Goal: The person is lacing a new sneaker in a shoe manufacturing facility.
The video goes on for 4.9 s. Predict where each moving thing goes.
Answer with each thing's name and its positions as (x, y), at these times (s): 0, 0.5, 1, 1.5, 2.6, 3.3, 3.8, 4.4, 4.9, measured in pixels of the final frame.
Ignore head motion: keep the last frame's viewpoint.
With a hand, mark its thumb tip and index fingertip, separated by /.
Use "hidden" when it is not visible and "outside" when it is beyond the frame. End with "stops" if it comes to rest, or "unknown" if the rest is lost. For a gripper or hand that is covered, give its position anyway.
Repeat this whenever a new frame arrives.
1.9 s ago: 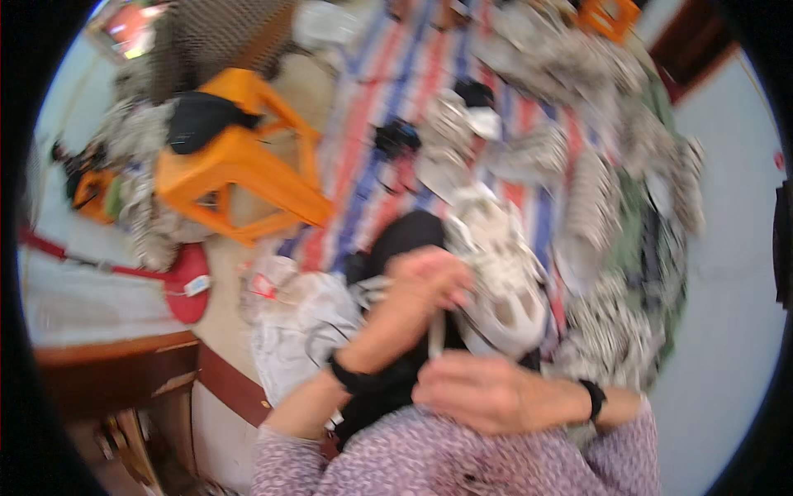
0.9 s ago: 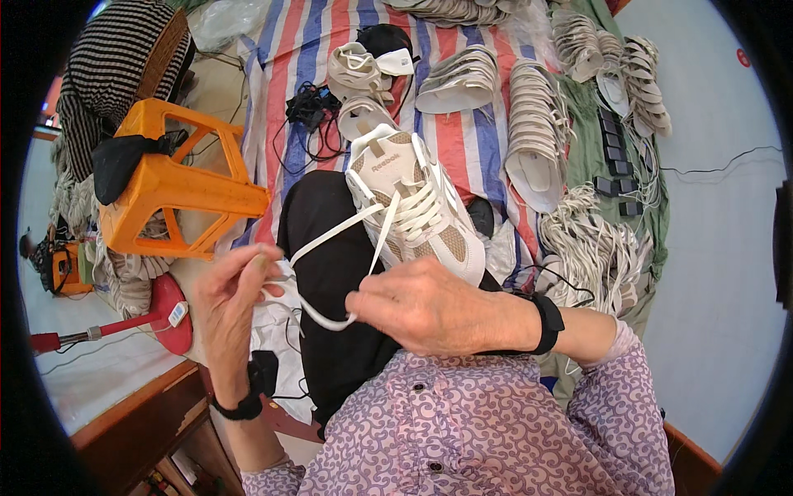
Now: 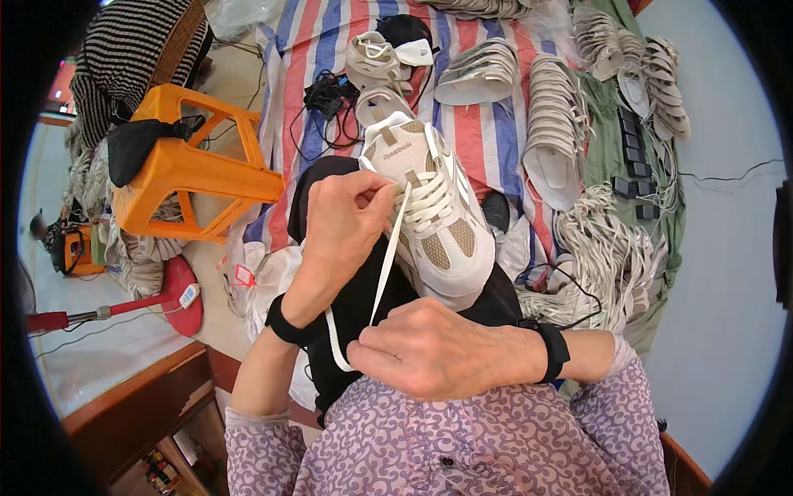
white and beige sneaker upper: (430, 207) (429, 208) (425, 209) (427, 205) (429, 205) (433, 220) (433, 211) (437, 223) (421, 210)
left hand: (394, 189)/(391, 196) (383, 186)/(376, 192) (376, 187)/(366, 194) (378, 184)/(374, 186) (393, 177)/(387, 180) (400, 170)/(397, 179) (423, 203)/(421, 190) (413, 184)/(404, 177) (136, 199)/(154, 189)
right hand: (385, 371)/(378, 356) (414, 380)/(417, 367) (418, 377)/(413, 360) (404, 341)/(402, 332) (413, 330)/(410, 322) (443, 187)/(433, 182) (439, 180)/(432, 175) (508, 155)/(510, 159) (648, 85)/(641, 78)

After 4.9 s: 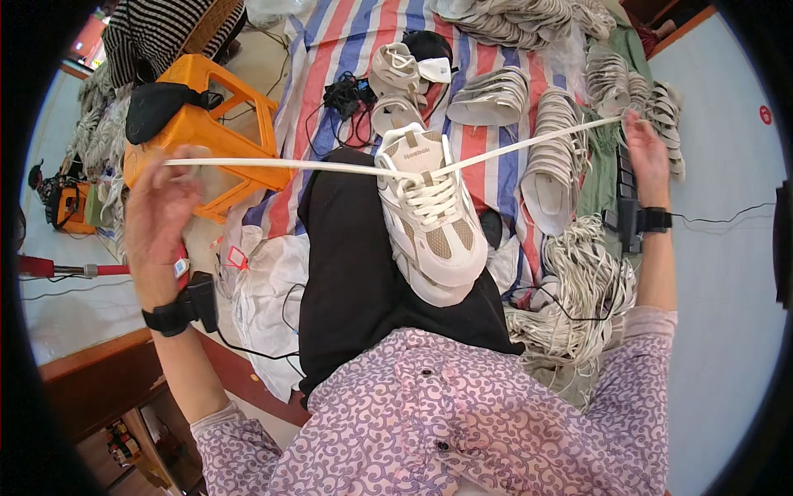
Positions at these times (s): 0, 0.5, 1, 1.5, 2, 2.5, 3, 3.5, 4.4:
white and beige sneaker upper: (431, 207) (429, 208) (448, 208) (431, 208) (433, 208) (436, 217) (434, 215) (432, 212) (426, 209)
white flat shoelace: (429, 191) (425, 193) (441, 191) (424, 194) (426, 199) (422, 209) (423, 209) (425, 203) (421, 195)
left hand: (162, 151)/(180, 147) (90, 227)/(97, 216) unknown
right hand: (646, 124)/(640, 117) (668, 167)/(663, 163) (492, 165)/(487, 164) (464, 168)/(463, 172) (461, 167)/(462, 165) (410, 176)/(408, 172) (408, 185)/(406, 177) (430, 157)/(436, 161) (587, 34)/(582, 32)

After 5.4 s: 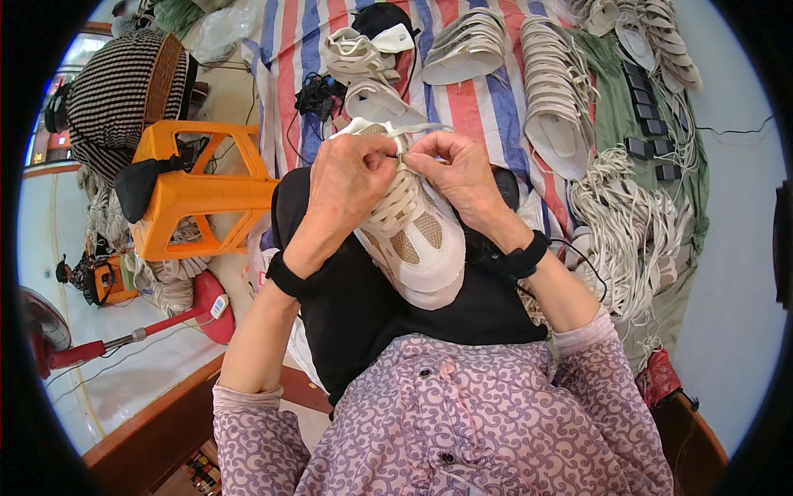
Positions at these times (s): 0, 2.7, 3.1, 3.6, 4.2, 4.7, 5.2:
white and beige sneaker upper: (406, 217) (400, 204) (404, 202) (403, 208) (400, 201) (401, 206) (423, 223)
white flat shoelace: (396, 196) (389, 185) (395, 189) (392, 193) (392, 190) (392, 195) (397, 214)
right hand: (410, 163)/(412, 161) (563, 64)/(532, 42) (633, 134)/(626, 122) (468, 131)/(459, 126) (420, 143)/(413, 140) (396, 146)/(394, 134) (375, 183)/(374, 181)

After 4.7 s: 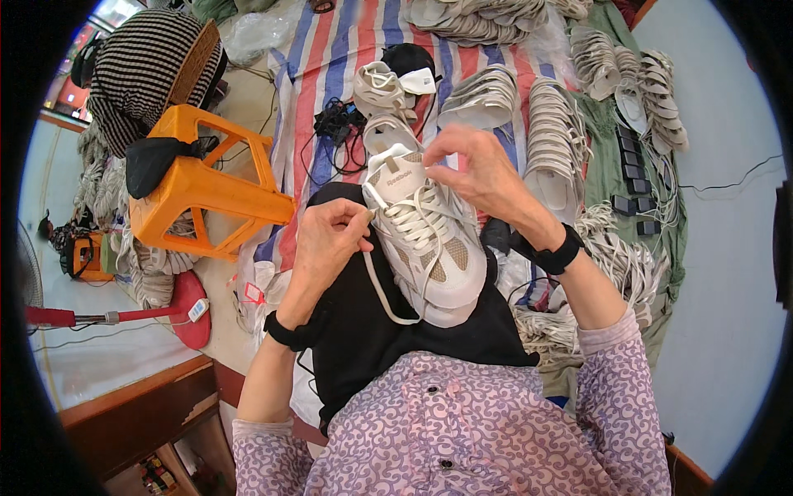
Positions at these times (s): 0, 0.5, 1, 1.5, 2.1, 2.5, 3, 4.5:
white and beige sneaker upper: (425, 229) (436, 249) (426, 224) (424, 232) (423, 228) (425, 226) (422, 223) (424, 234)
white flat shoelace: (418, 218) (413, 238) (414, 197) (412, 218) (416, 208) (417, 207) (414, 207) (408, 212)
left hand: (367, 215)/(367, 221) (378, 217)/(375, 229) (357, 210)/(369, 205) (364, 275)/(357, 279) (357, 214)/(352, 196) (368, 208)/(365, 224) (375, 192)/(384, 193) (385, 160)/(384, 158)
right hand: (430, 175)/(430, 165) (396, 207)/(395, 205) (481, 84)/(484, 89) (474, 78)/(465, 83) (542, 55)/(532, 55) (550, 48)/(539, 47) (507, 75)/(501, 74) (426, 187)/(423, 181)

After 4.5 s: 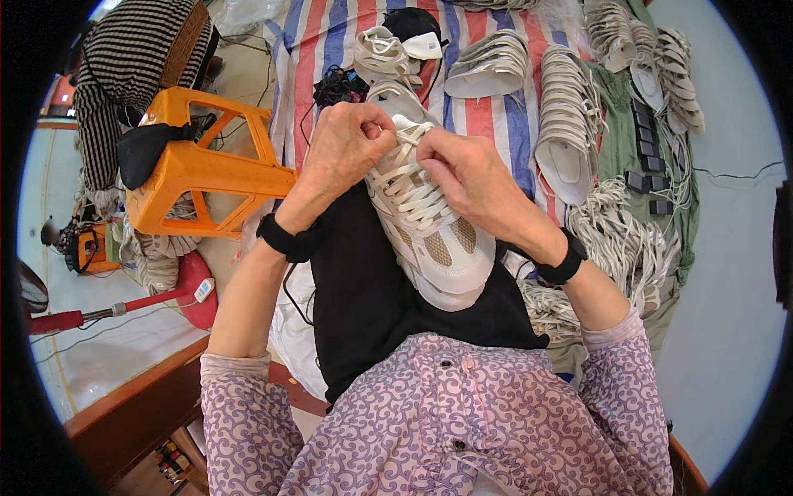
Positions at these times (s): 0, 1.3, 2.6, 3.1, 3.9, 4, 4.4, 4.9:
left hand: (386, 133)/(386, 131) (182, 179)/(181, 179) (185, 125)/(197, 113) (222, 279)/(250, 267) (349, 190)/(362, 205) (350, 190)/(362, 206) (363, 185)/(373, 207) (371, 185)/(369, 200)
right hand: (432, 163)/(429, 157) (430, 155)/(418, 155) (403, 136)/(383, 132) (611, 87)/(595, 77) (451, 141)/(454, 145) (448, 139)/(452, 143) (442, 143)/(448, 149) (393, 165)/(389, 154)

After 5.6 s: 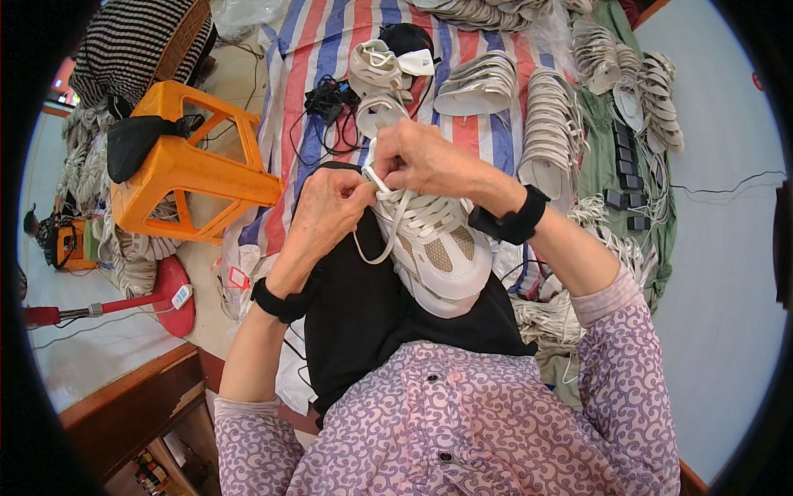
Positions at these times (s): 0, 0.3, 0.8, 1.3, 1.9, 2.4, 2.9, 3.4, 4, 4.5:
white and beige sneaker upper: (434, 226) (430, 216) (430, 215) (433, 216) (429, 220) (428, 226) (426, 223) (427, 222) (429, 213) (419, 215)
white flat shoelace: (420, 211) (421, 198) (421, 197) (423, 196) (421, 199) (416, 206) (420, 203) (419, 202) (412, 186) (404, 186)
left hand: (370, 185)/(364, 202) (359, 205)/(366, 193) (367, 193)/(363, 190) (384, 184)/(377, 175) (415, 154)/(417, 146) (429, 155)/(425, 153) (433, 162)/(432, 161) (428, 159)/(427, 155) (205, 187)/(205, 192) (233, 215)/(233, 208)
right hand: (392, 187)/(388, 181) (442, 107)/(443, 99) (441, 100)/(436, 109) (514, 48)/(501, 52) (462, 157)/(460, 156) (442, 182)/(441, 169) (454, 164)/(456, 162) (448, 157)/(446, 157) (435, 136)/(427, 143) (470, 150)/(460, 150)

